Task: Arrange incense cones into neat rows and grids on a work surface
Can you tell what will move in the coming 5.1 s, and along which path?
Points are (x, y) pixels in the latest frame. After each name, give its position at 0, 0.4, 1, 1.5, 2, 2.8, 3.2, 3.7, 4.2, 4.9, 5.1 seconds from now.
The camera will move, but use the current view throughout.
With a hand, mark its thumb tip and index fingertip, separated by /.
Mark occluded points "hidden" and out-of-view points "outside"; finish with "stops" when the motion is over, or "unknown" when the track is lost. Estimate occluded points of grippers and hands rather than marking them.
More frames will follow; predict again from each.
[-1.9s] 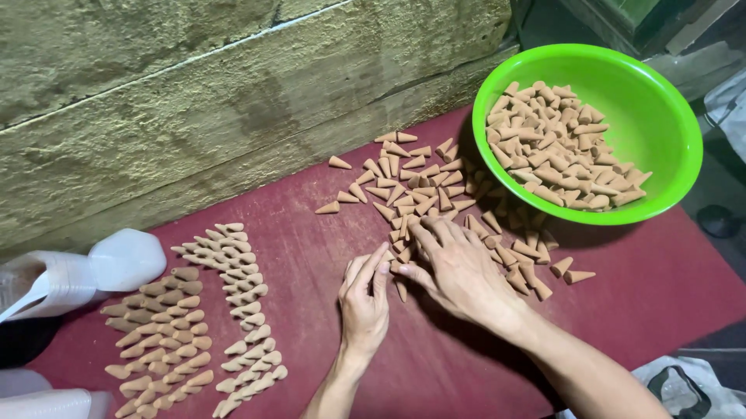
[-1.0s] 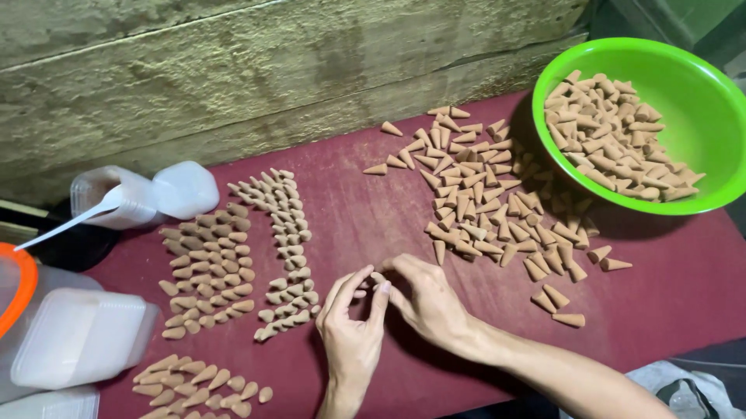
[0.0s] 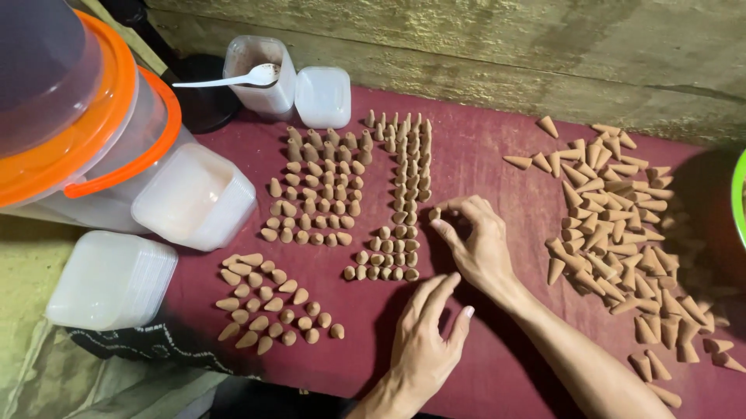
tan incense cone: hidden hidden hidden hidden hidden (568, 263) (482, 237) (428, 218) stops
left hand: (469, 307)/(453, 273) (461, 306)/(461, 301) (463, 306)/(463, 303) (506, 319)/(506, 312) (583, 333)/(584, 296) (576, 318)/(572, 263) (491, 293)/(479, 244) (451, 296)/(449, 292) (432, 289)/(432, 290) (422, 291)/(423, 292) (422, 291)/(421, 292)
right hand: (434, 222)/(439, 211) (422, 216)/(431, 206) (423, 216)/(436, 204) (563, 260)/(576, 256) (604, 275)/(612, 271) (576, 279)/(569, 262) (484, 247)/(485, 238) (429, 224)/(434, 217) (424, 226)/(431, 215) (438, 279)/(441, 269) (445, 268)/(449, 257)

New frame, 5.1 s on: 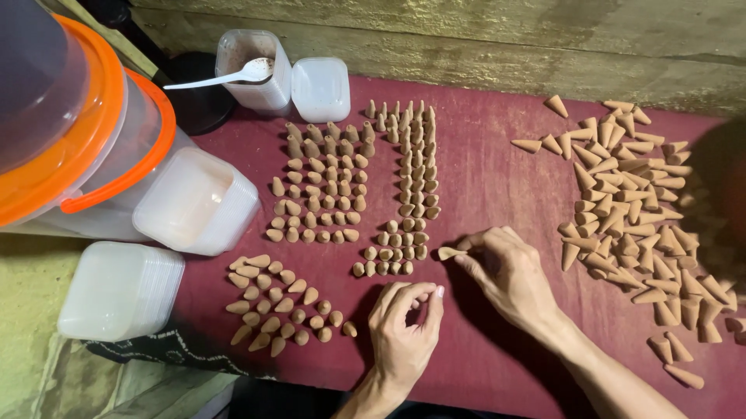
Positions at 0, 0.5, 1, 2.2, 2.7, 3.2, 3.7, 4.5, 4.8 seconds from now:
tan incense cone: (450, 253) (435, 225) stops
tan incense cone: (411, 268) (411, 268) (411, 268) (407, 268) (440, 241) (433, 238) stops
tan incense cone: (407, 268) (407, 268) (407, 268) (407, 268) (407, 268) (407, 268) (407, 268) (396, 272) (442, 262)
left hand: (435, 287)/(434, 289) (438, 287)/(435, 289) (438, 287)/(435, 288) (415, 322)/(416, 315) (423, 323)/(422, 318) (427, 322)/(424, 321) (426, 322)/(423, 321) (419, 328)/(419, 325) (422, 328)/(420, 324)
right hand: (457, 261)/(460, 249) (440, 227)/(449, 220) (435, 226)/(444, 219) (408, 278)/(410, 263) (442, 250)/(447, 237) (432, 246)/(438, 235) (435, 258)/(444, 243) (392, 278)/(398, 266) (438, 270)/(442, 257)

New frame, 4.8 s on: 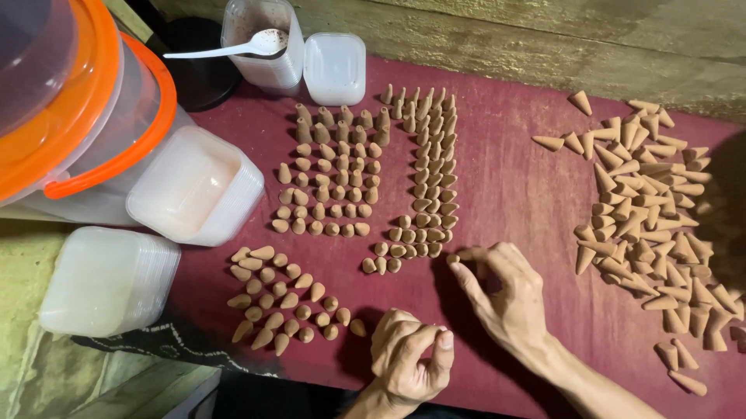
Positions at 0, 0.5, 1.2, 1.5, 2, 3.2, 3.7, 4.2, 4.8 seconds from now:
left hand: (445, 336)/(441, 330) (443, 334)/(440, 331) (435, 342)/(436, 338) (435, 343)/(434, 337) (434, 344)/(433, 338) (438, 347)/(435, 341) stops
right hand: (454, 271)/(458, 256) (446, 259)/(455, 246) (401, 278)/(397, 262) (410, 277)/(410, 257) (368, 257)/(369, 243) (374, 282)/(373, 258) (390, 286)/(387, 265) (387, 240)/(394, 224) (380, 241)/(386, 224)

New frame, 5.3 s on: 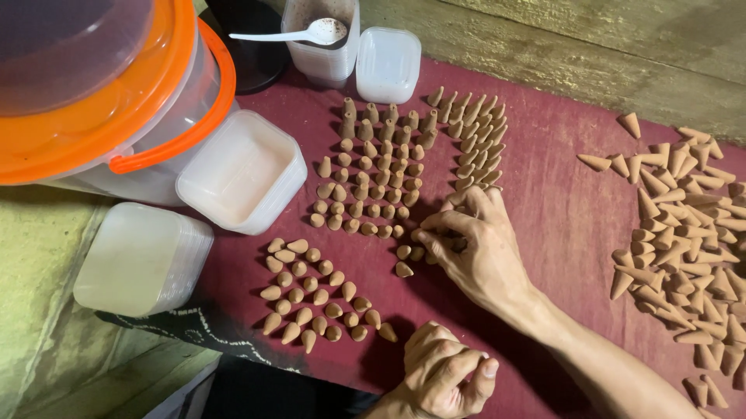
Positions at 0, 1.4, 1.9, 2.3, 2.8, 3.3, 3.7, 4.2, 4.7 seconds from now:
tan incense cone: (403, 270) (431, 219) (430, 224) (430, 224) (430, 223) (432, 226) (432, 226) hidden hidden
left hand: (490, 362)/(482, 356) (490, 363)/(481, 359) (490, 361)/(482, 359) (491, 361)/(485, 356) (493, 359)/(485, 358) (493, 359)/(485, 357) (501, 351)/(489, 351) (486, 310)/(486, 307) (657, 340)/(661, 320)
right hand: (419, 242)/(427, 227) (438, 224)/(448, 209) (431, 228)/(440, 212) (431, 225)/(440, 211) (430, 226)/(440, 209) (518, 250)/(524, 235) (564, 303)/(569, 293) (624, 344)/(630, 333) (737, 368)/outside

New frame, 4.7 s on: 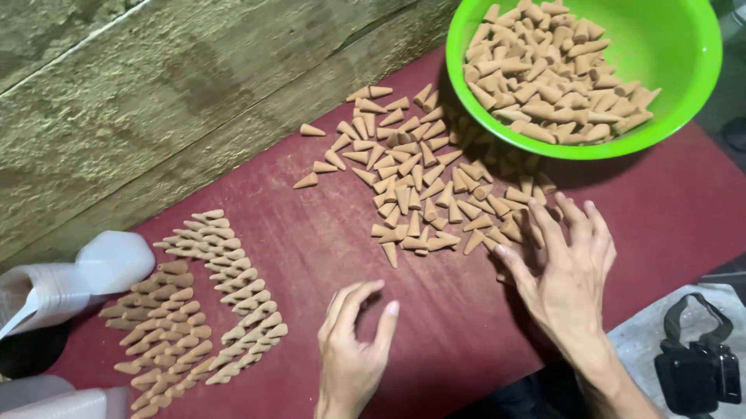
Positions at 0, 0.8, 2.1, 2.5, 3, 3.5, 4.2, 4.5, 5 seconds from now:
green plastic bowl of cones: (583, 68) (583, 68) (560, 69) (567, 70) (507, 66) stops
tan incense cone: hidden hidden hidden hidden (477, 234) (263, 393) (213, 330) (220, 326) (207, 338)
left hand: (389, 304)/(381, 287) (416, 238)/(405, 222) (441, 248)/(433, 228) (435, 248)/(426, 231) (442, 282)/(426, 258) (268, 414)/(256, 408) outside outside outside
right hand: (496, 251)/(531, 208) (483, 267)/(480, 247) (611, 131)/(622, 122) (625, 115)/(635, 125) (504, 243)/(500, 234) (272, 379)/(266, 362) (214, 330)/(208, 323) (221, 325)/(215, 316) (207, 340)/(206, 317)

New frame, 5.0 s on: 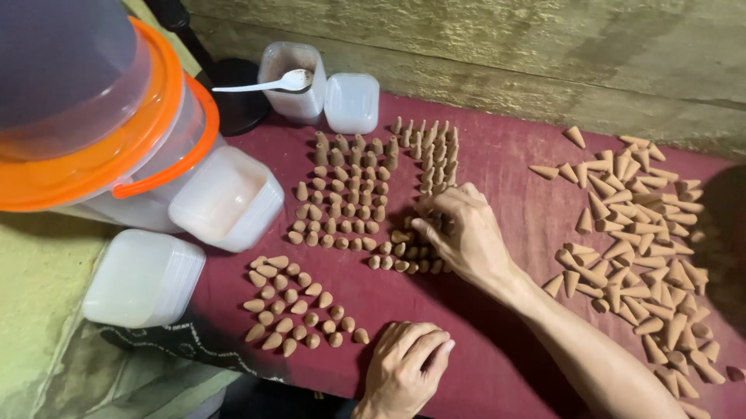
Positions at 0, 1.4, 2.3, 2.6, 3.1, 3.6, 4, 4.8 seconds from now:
tan incense cone: hidden (497, 288) (466, 143) (471, 145) stops
tan incense cone: (544, 171) (544, 171) (544, 171) (544, 171) (544, 171) (544, 171) (531, 168) (506, 161)
left hand: (450, 338)/(446, 336) (449, 340)/(444, 339) (446, 330)/(440, 331) (447, 330)/(440, 332) (449, 329)/(442, 332) (447, 328)/(442, 330) (447, 329)/(443, 330) (494, 326)/(486, 317)
right hand: (414, 224)/(419, 206) (496, 289)/(494, 278) (462, 151)/(465, 137) (467, 153)/(467, 139) (470, 155)/(473, 137) (469, 160)/(476, 139) (491, 162)/(497, 142) (505, 169)/(508, 161)

